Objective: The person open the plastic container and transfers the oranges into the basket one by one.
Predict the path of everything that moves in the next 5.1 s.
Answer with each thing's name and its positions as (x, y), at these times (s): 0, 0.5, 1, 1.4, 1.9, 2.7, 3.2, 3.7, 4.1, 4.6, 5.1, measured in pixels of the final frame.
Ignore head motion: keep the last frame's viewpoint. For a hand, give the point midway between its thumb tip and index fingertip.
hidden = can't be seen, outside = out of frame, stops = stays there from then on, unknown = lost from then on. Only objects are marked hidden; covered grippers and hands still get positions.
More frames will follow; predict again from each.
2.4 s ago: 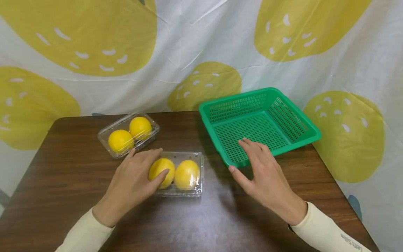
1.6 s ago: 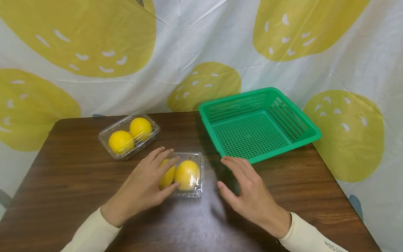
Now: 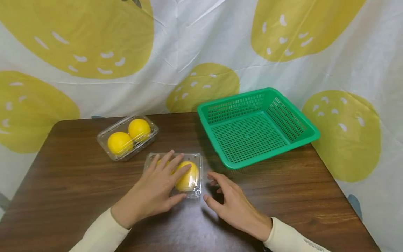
left hand: (192, 178) (193, 179) (196, 178) (200, 180) (202, 179) (204, 181) (203, 185) (202, 186) (204, 185) stops
right hand: (208, 181) (204, 182) (202, 188) (200, 192) (199, 193) (202, 190) stops

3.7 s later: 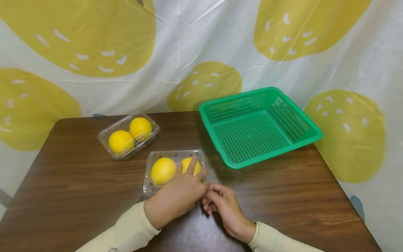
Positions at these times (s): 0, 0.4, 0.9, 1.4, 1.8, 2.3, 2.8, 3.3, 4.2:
left hand: (203, 186) (205, 185) (206, 181) (204, 182) (200, 179) (194, 179) (188, 179) (182, 180) (173, 180)

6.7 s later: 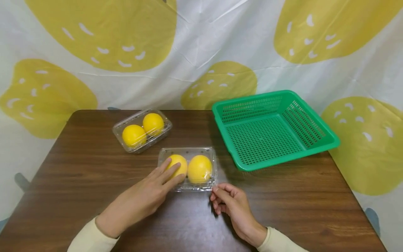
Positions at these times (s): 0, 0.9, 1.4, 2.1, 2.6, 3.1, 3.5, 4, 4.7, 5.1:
right hand: (214, 187) (207, 189) (191, 190) (176, 191) (170, 190) (169, 190) (170, 189) stops

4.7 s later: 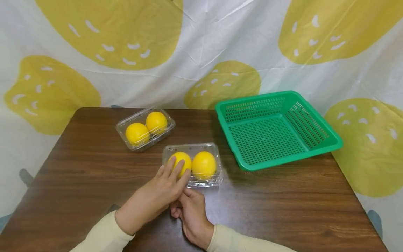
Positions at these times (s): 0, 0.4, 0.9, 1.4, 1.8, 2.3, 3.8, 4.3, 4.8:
clear plastic clamshell container: (192, 165) (193, 165) (194, 164) (192, 162) (192, 156) (192, 152) stops
left hand: (183, 176) (182, 174) (176, 161) (166, 143) (167, 133) (168, 136) (173, 163) stops

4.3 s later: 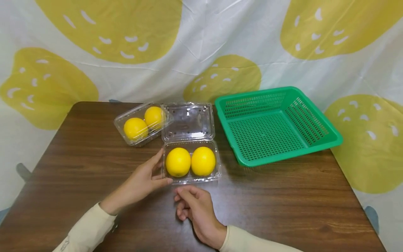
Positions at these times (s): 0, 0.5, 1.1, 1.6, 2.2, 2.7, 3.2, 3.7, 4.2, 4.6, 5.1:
orange: (178, 162) (178, 162) (178, 162) (178, 162) (177, 162) (176, 160) (176, 157) (185, 152) (199, 142) (211, 131) (223, 122)
right hand: (179, 187) (179, 189) (180, 172) (178, 162) (179, 160) (178, 159) (178, 157) (187, 151) (200, 143) (211, 131) (222, 123)

